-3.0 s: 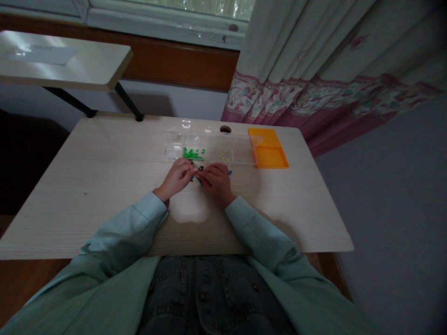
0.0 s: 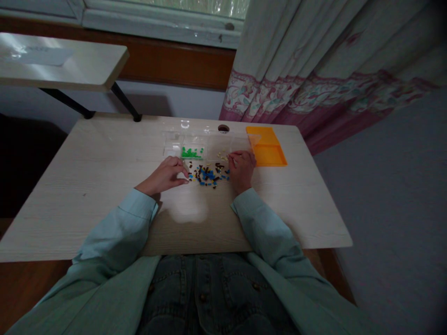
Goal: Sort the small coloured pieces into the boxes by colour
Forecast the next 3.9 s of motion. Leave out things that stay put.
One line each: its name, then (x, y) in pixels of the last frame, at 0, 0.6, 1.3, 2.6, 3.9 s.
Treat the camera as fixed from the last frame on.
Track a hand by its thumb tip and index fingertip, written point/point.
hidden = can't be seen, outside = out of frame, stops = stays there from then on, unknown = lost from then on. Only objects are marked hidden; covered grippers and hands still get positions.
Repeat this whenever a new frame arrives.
small pale yellow piece: (188, 180) (189, 179) (191, 171) (194, 170) (210, 164)
left hand: (189, 183)/(188, 178) (190, 181)/(189, 178) (193, 175)/(192, 175) (196, 170)/(193, 177) (194, 167)/(194, 174)
right hand: (230, 156)/(228, 157) (230, 157)/(228, 157) (228, 157)/(226, 157) (198, 176)/(196, 175) (212, 164)/(211, 165)

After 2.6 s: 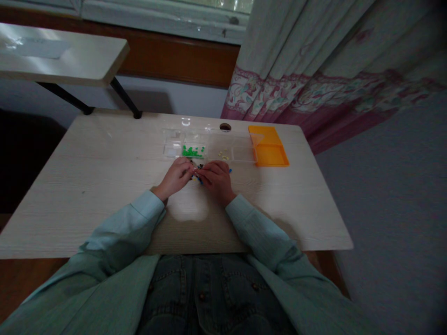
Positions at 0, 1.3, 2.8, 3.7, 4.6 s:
small pale yellow piece: (195, 169) (211, 163) hidden hidden hidden
left hand: (197, 169)/(193, 176) (194, 166)/(194, 173) (193, 169)/(195, 166) (188, 167)/(192, 161) (192, 169)/(196, 165)
right hand: (198, 175)/(196, 174) (213, 163)/(212, 164) (232, 154)/(231, 154) stops

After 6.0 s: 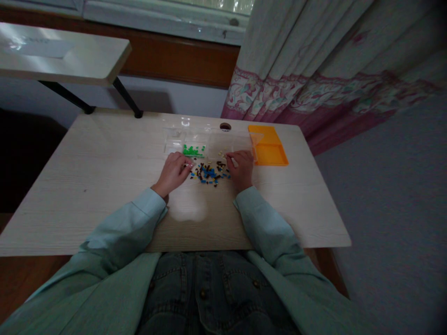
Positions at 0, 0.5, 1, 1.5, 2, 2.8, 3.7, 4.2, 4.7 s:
small pale yellow piece: (192, 164) (199, 169) (200, 170) (201, 170) (226, 155) hidden hidden hidden hidden
left hand: (192, 165)/(191, 166) (199, 169)/(197, 170) (201, 171)/(198, 172) (200, 170)/(197, 173) (200, 170)/(196, 173) (199, 169)/(196, 172) (198, 171)/(201, 164) (197, 170)/(200, 167) (197, 168)/(198, 167)
right hand: (227, 156)/(225, 156) (202, 175)/(200, 169) (202, 174)/(200, 173) (203, 173)/(202, 173) (228, 156)/(226, 156) (236, 153)/(232, 149) stops

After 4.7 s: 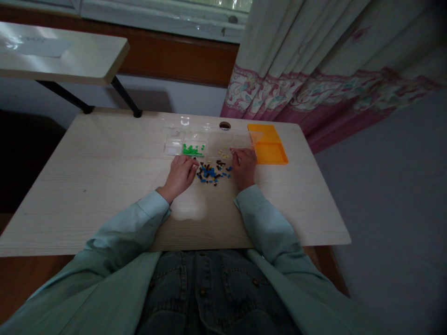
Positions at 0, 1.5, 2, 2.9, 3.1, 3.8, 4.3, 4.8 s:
small pale yellow piece: (198, 165) (198, 167) (199, 166) (229, 152) hidden hidden hidden hidden
left hand: (196, 168)/(198, 166) (199, 167)/(196, 169) (200, 167)/(197, 171) (199, 167)/(199, 169) (199, 166)/(199, 169) (198, 167)/(199, 170) (203, 174)/(203, 170) (213, 182)/(217, 183)
right hand: (234, 153)/(230, 150) (201, 172)/(199, 167) (201, 172)/(199, 171) (230, 154)/(228, 154) (238, 151)/(235, 151) (235, 152)/(233, 153) stops

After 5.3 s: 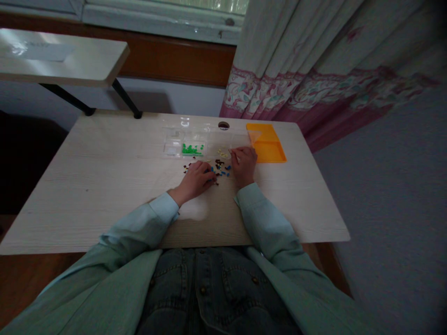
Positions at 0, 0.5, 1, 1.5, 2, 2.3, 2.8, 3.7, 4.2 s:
small pale yellow piece: (214, 176) (202, 164) (201, 162) (202, 163) (210, 160) (228, 152) hidden hidden hidden
left hand: (215, 182)/(214, 180) (204, 165)/(203, 166) (201, 162)/(199, 167) (202, 162)/(200, 169) (202, 162)/(201, 169) (201, 162)/(201, 169) (201, 161)/(201, 169) (210, 175)/(216, 169) (210, 175)/(212, 171)
right hand: (232, 152)/(230, 151) (223, 156)/(221, 155) (204, 168)/(200, 165) (204, 168)/(202, 168) (211, 162)/(209, 162) (230, 151)/(229, 152) (232, 151)/(231, 152) (228, 153)/(226, 153) (227, 154)/(225, 154)

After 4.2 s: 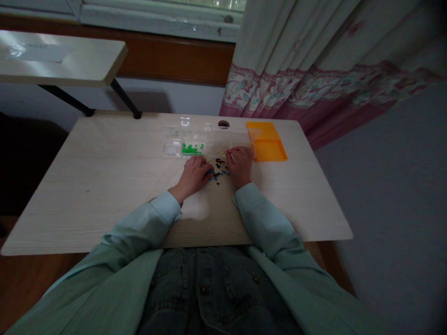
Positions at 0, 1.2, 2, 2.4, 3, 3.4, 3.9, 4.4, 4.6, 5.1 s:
small pale yellow piece: (212, 169) (203, 163) (203, 163) (216, 158) hidden hidden hidden hidden hidden hidden
left hand: (210, 174)/(213, 170) (205, 162)/(202, 169) (204, 161)/(201, 171) (203, 160)/(200, 171) (202, 160)/(200, 171) (207, 164)/(207, 161) (206, 162)/(208, 161) (206, 163)/(208, 162) (209, 166)/(207, 163) (204, 165)/(207, 164)
right hand: (227, 153)/(226, 153) (213, 162)/(211, 161) (206, 168)/(204, 169) (217, 158)/(215, 159) (230, 151)/(228, 152) (228, 152)/(227, 152) (228, 151)/(226, 152) (219, 159)/(217, 158) (216, 162)/(214, 161) (214, 165)/(210, 163)

